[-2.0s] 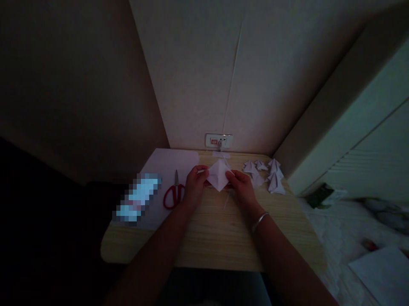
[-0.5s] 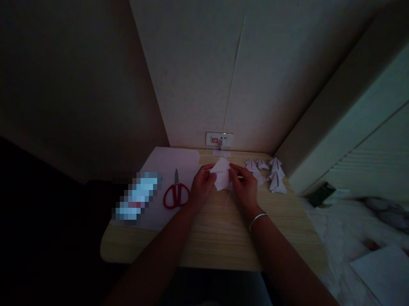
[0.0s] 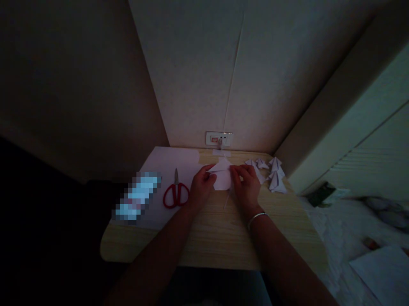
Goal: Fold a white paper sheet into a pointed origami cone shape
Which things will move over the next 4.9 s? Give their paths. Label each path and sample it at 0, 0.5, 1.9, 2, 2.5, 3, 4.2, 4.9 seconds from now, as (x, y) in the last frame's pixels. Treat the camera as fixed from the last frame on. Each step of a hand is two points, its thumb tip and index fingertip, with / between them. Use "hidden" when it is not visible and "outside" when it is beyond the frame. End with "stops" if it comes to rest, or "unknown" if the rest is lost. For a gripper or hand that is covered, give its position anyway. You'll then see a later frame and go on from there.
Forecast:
folded white origami paper: (222, 174) (221, 176) (226, 172) (226, 172) (224, 179) (217, 177) (217, 186) (220, 181)
left hand: (217, 175)/(216, 166) (219, 181)/(219, 166) (216, 175)/(216, 168) (217, 175)/(217, 168) (221, 177)/(221, 175) (215, 177)/(214, 174) stops
right hand: (233, 169)/(230, 167) (226, 175)/(223, 172) (239, 166)/(236, 171) (239, 166)/(236, 170) (234, 167)/(233, 173) (216, 183)/(225, 163) (219, 184)/(221, 177) (228, 171)/(223, 175)

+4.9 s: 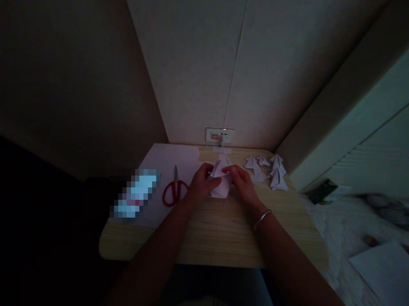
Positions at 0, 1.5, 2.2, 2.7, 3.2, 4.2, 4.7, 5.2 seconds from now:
left hand: (221, 179)/(216, 170) (212, 167)/(214, 171) (216, 172)/(214, 175) (215, 174)/(214, 176) (217, 177)/(218, 167) (212, 174)/(212, 164) (214, 166)/(216, 165) (216, 169)/(213, 164)
right hand: (229, 168)/(223, 173) (222, 177)/(222, 172) (225, 178)/(220, 173) (232, 171)/(228, 169) (227, 173)/(228, 168) (220, 179)/(216, 174) (222, 182)/(216, 179) (219, 186)/(214, 184)

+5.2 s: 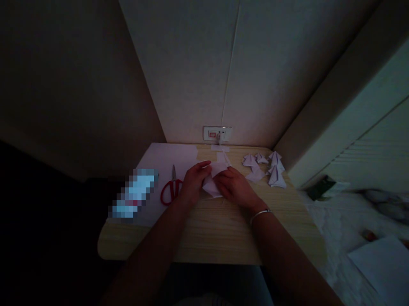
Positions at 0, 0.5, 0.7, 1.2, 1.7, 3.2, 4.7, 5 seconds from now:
folded white origami paper: (213, 181) (214, 180) (214, 183) (214, 185) (214, 186) (220, 185) (222, 184) (224, 182)
left hand: (213, 167)/(211, 162) (210, 167)/(208, 163) (212, 169)/(213, 165) (213, 169)/(215, 166) (213, 170)/(215, 168) (216, 172)/(214, 171) (218, 173)/(216, 176) (221, 175)/(218, 175)
right hand: (217, 184)/(212, 183) (229, 169)/(226, 163) (222, 173)/(220, 161) (217, 179)/(217, 172) (217, 178)/(213, 171) (224, 169)/(223, 167) stops

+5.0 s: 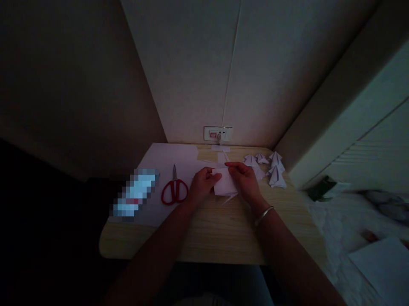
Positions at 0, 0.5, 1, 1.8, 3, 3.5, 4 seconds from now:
folded white origami paper: (224, 182) (225, 181) (216, 174) (216, 171) (220, 173) (215, 167) (217, 169)
left hand: (221, 175)/(219, 175) (219, 174)/(219, 179) (214, 173)/(213, 173) (214, 173)/(210, 157) (212, 168)/(209, 169) (206, 165)/(207, 172) (211, 167)/(208, 166)
right hand: (228, 169)/(226, 166) (232, 167)/(231, 160) (225, 174)/(223, 166) (231, 169)/(225, 168) (240, 160)/(237, 160) (218, 173)/(221, 172) (221, 173)/(219, 169)

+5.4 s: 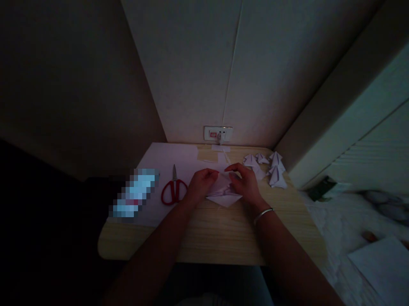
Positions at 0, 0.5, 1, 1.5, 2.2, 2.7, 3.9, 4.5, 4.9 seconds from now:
folded white origami paper: (224, 190) (224, 187) (225, 190) (220, 189) (223, 184) (218, 174) (223, 177) (217, 163) (213, 162)
left hand: (219, 174)/(219, 176) (220, 174)/(219, 178) (222, 178)/(218, 181) (219, 175)/(216, 177) (220, 173)/(219, 171) (211, 168)/(210, 165) (214, 172)/(217, 170) (210, 171)/(210, 158) (215, 173)/(209, 166)
right hand: (229, 175)/(225, 172) (228, 181)/(223, 164) (230, 178)/(225, 174) (226, 181)/(218, 175) (228, 177)/(225, 167) (225, 171)/(227, 160) (231, 167)/(233, 164) (213, 179)/(216, 173) (219, 173)/(220, 168)

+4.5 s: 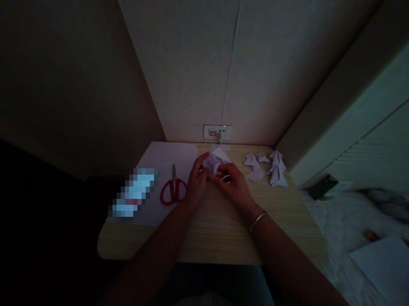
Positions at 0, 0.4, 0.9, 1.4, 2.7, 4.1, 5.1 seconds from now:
folded white origami paper: (216, 162) (212, 161) (214, 162) (213, 162) (216, 168) (218, 184) (220, 182)
left hand: (210, 171)/(209, 157) (215, 172)/(209, 165) (215, 169)/(213, 165) (216, 169)/(214, 166) (217, 170)/(209, 158) (216, 169)/(214, 167) (216, 170)/(212, 170)
right hand: (212, 178)/(215, 172) (218, 172)/(219, 168) (219, 173)/(218, 169) (218, 173)/(217, 170) (222, 169)/(224, 175) (219, 172)/(219, 171) (224, 168)/(224, 167)

